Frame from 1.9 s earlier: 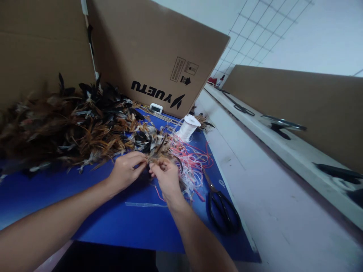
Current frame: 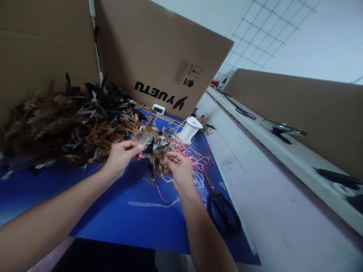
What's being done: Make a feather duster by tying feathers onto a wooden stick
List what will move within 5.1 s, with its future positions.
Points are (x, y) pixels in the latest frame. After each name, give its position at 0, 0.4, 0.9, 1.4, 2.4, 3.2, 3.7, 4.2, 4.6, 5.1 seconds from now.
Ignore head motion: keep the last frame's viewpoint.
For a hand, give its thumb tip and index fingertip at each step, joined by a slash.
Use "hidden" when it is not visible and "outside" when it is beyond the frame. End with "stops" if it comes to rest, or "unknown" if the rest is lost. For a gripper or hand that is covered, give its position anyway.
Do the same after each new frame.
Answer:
small bunch of brown feathers: (147, 139) (158, 153) (163, 179) (163, 181) (164, 181) (163, 174) (149, 140) (144, 137) (145, 138) (147, 141)
left hand: (145, 147)/(143, 151) (151, 159)/(149, 162) (155, 182)/(151, 189) (153, 187)/(150, 190) (153, 187)/(152, 189) (158, 180)/(157, 184) (147, 152)/(145, 154) (144, 147)/(141, 148) (144, 148)/(142, 149) (146, 149)/(144, 152)
right hand: (163, 159)/(166, 155) (170, 156)/(173, 151) (166, 170)/(164, 170) (160, 181)/(159, 177) (159, 179)/(157, 176) (168, 164)/(161, 165) (169, 158)/(167, 161) (152, 174)/(155, 174) (157, 172)/(155, 176) (161, 168)/(163, 165)

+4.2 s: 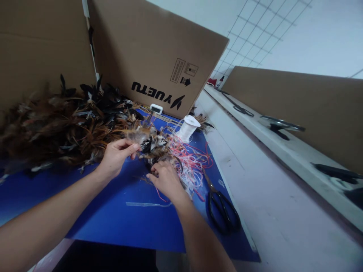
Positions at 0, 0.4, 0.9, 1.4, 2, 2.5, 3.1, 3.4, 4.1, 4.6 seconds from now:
small bunch of brown feathers: (140, 137) (141, 138) (144, 141) (151, 148) (153, 149) (154, 152) (157, 158) stops
left hand: (140, 147)/(138, 148) (140, 148)/(138, 149) (142, 149)/(140, 152) (148, 157)/(146, 160) (150, 159)/(148, 161) (150, 161)/(147, 164) (151, 163)/(150, 167) (150, 165)/(150, 170) stops
right hand: (150, 174)/(153, 173) (154, 172)/(153, 176) (158, 167)/(160, 164) (159, 170)/(159, 164) (152, 169)/(153, 165) (156, 167)/(157, 171) (158, 171)/(161, 174) (160, 171)/(159, 174) (152, 169)/(154, 170) (151, 167)/(156, 172)

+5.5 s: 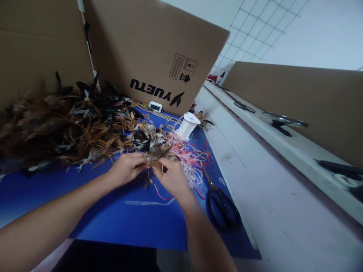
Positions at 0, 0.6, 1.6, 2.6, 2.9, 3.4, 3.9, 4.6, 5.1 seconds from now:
small bunch of brown feathers: (154, 156) (154, 158) (150, 147) (147, 141) (149, 146) (156, 155) stops
left hand: (148, 165)/(150, 167) (147, 165)/(149, 168) (146, 157)/(142, 162) (144, 152)/(141, 156) (146, 156)/(142, 160) (151, 167)/(147, 171) (151, 167)/(146, 174) stops
right hand: (157, 164)/(157, 171) (154, 166)/(155, 172) (164, 159)/(164, 161) (155, 166)/(155, 167) (161, 155)/(164, 157) (162, 153)/(165, 156) (153, 162)/(159, 157) (152, 164)/(150, 159) (151, 164)/(149, 159)

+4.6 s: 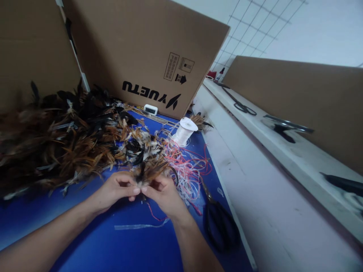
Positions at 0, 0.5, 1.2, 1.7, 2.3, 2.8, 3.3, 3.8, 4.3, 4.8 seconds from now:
small bunch of brown feathers: (148, 174) (148, 177) (149, 182) (150, 192) (150, 192) (149, 190) (139, 165) (140, 167) (141, 169) (145, 179)
left hand: (140, 190)/(136, 196) (140, 192)/(135, 198) (142, 196)/(135, 203) (144, 198)/(137, 208) (144, 199)/(137, 208) (141, 199)/(136, 206) (130, 180)/(129, 182) (131, 180)/(129, 183) (134, 180)/(130, 184) (139, 190)/(136, 194)
right hand: (141, 189)/(140, 181) (140, 190)/(139, 182) (148, 181)/(150, 179) (144, 189)/(146, 189) (142, 198)/(144, 190) (140, 199)/(143, 189) (145, 191)/(142, 191) (151, 189)/(150, 191) (152, 193)/(156, 193) (160, 197)/(163, 195)

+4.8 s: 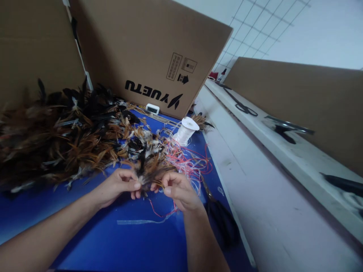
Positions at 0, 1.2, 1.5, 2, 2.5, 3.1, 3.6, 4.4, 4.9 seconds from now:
small bunch of brown feathers: (149, 175) (149, 173) (152, 175) (154, 182) (154, 186) (154, 187) (153, 190) (153, 190) (154, 186)
left hand: (142, 185)/(139, 189) (142, 185)/(139, 189) (143, 185)/(140, 192) (145, 191)/(139, 197) (146, 192)/(137, 199) (146, 192)/(139, 199) (147, 192)/(138, 202) stops
right hand: (163, 191)/(165, 191) (138, 192)/(142, 183) (148, 183)/(151, 178) (151, 185)/(154, 180) (148, 190)/(149, 183) (146, 191)/(151, 190) (147, 192)/(150, 193) (148, 193)/(151, 194) (145, 196)/(145, 191)

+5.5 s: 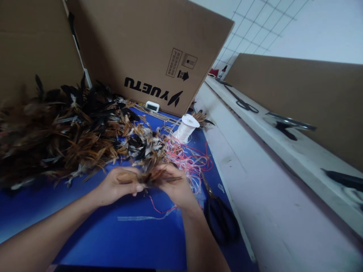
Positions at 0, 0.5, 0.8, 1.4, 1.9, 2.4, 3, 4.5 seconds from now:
small bunch of brown feathers: (150, 177) (142, 159) (143, 163) (143, 160) (153, 177) (153, 191) (149, 195) (146, 197)
left hand: (143, 186)/(135, 196) (133, 174)/(128, 182) (134, 175)/(128, 183) (134, 173)/(129, 181) (142, 186)/(137, 196) (141, 189)/(140, 195) (141, 190)/(138, 196) (142, 190)/(141, 195)
right hand: (152, 180)/(153, 174) (145, 188)/(142, 185) (134, 187)/(134, 185) (151, 174)/(156, 171) (169, 166)/(168, 164) (156, 186)/(151, 189) (153, 193)/(153, 197) (150, 193)/(150, 199)

